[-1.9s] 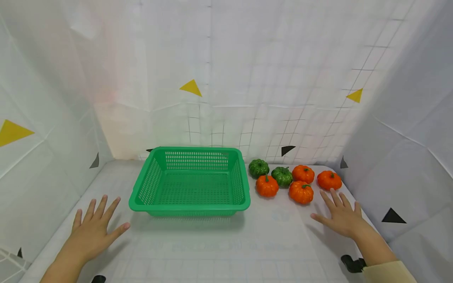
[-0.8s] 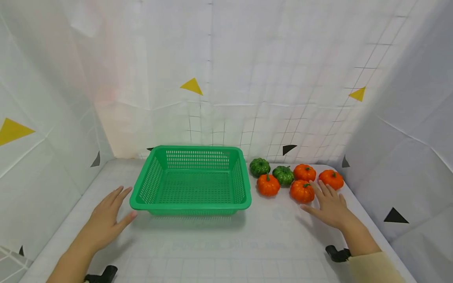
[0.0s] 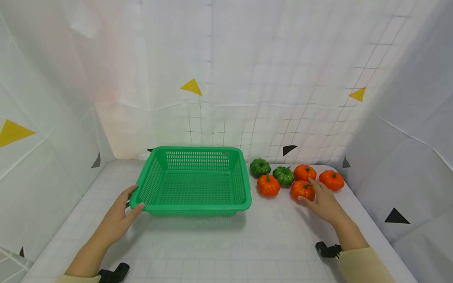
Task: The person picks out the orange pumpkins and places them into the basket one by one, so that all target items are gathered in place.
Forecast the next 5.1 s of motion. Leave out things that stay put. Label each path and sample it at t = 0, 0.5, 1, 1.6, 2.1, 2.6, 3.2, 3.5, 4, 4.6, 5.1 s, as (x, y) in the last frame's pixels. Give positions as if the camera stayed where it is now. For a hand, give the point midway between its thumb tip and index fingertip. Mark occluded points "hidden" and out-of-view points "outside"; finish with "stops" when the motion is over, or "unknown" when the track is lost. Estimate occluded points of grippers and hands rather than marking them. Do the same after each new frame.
orange pumpkin: (302, 192) (303, 192) (302, 192) (302, 192) (302, 192) (300, 191) (293, 189) (288, 187) (270, 185) (248, 182) (226, 176)
right hand: (308, 189) (308, 188) (307, 189) (307, 190) (307, 191) (305, 190) (298, 188) (293, 186) (274, 183) (252, 179) (230, 174)

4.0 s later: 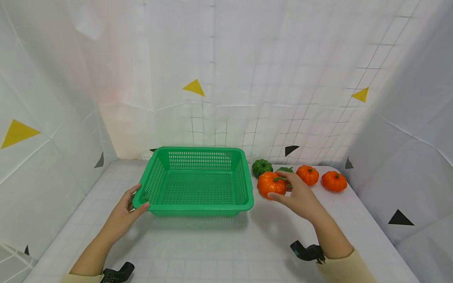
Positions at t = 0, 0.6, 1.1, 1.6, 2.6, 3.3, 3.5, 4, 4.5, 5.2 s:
orange pumpkin: (272, 186) (250, 182) (228, 177) (206, 176) (176, 181) (173, 190) stops
right hand: (276, 184) (254, 179) (232, 174) (210, 174) (179, 179) (176, 187) (176, 189) (177, 189) (176, 188) (180, 186)

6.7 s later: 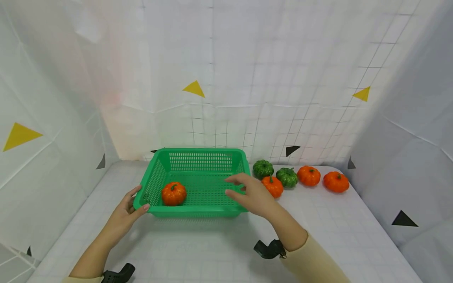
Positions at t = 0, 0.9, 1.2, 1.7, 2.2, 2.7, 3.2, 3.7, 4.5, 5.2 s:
right hand: (230, 187) (263, 184) (273, 183) (281, 184) (282, 184) (279, 183) stops

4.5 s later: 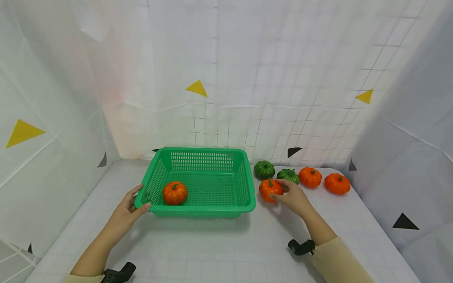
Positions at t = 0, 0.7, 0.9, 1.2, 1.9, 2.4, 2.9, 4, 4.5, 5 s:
orange pumpkin: (270, 190) (272, 187) (272, 185) (270, 183) (260, 179) (247, 172) (230, 167) (205, 165) (205, 166) (203, 171)
right hand: (277, 188) (279, 184) (279, 182) (277, 181) (268, 177) (254, 169) (238, 165) (211, 160) (208, 163) (207, 167)

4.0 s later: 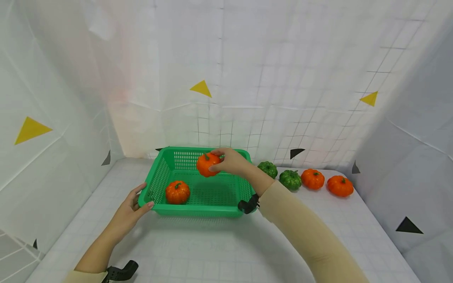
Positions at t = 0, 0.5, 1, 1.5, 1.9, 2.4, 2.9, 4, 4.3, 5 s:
orange pumpkin: (209, 165) (208, 166) (206, 171) (204, 177) (203, 177) (198, 177) stops
right hand: (214, 161) (211, 163) (210, 167) (209, 174) (210, 174) (205, 173) (206, 170) (224, 167) (231, 173) (247, 179)

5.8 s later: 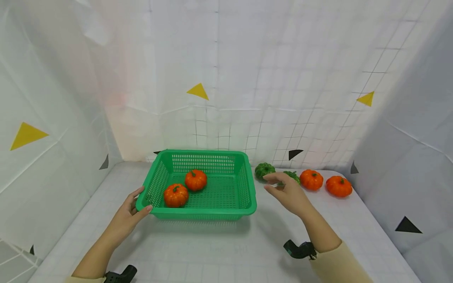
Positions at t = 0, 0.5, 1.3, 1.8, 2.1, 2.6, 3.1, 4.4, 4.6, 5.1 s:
right hand: (269, 183) (291, 185) (330, 189) (342, 189) (348, 188) (351, 186) (352, 186) (348, 184) (347, 184) (342, 184)

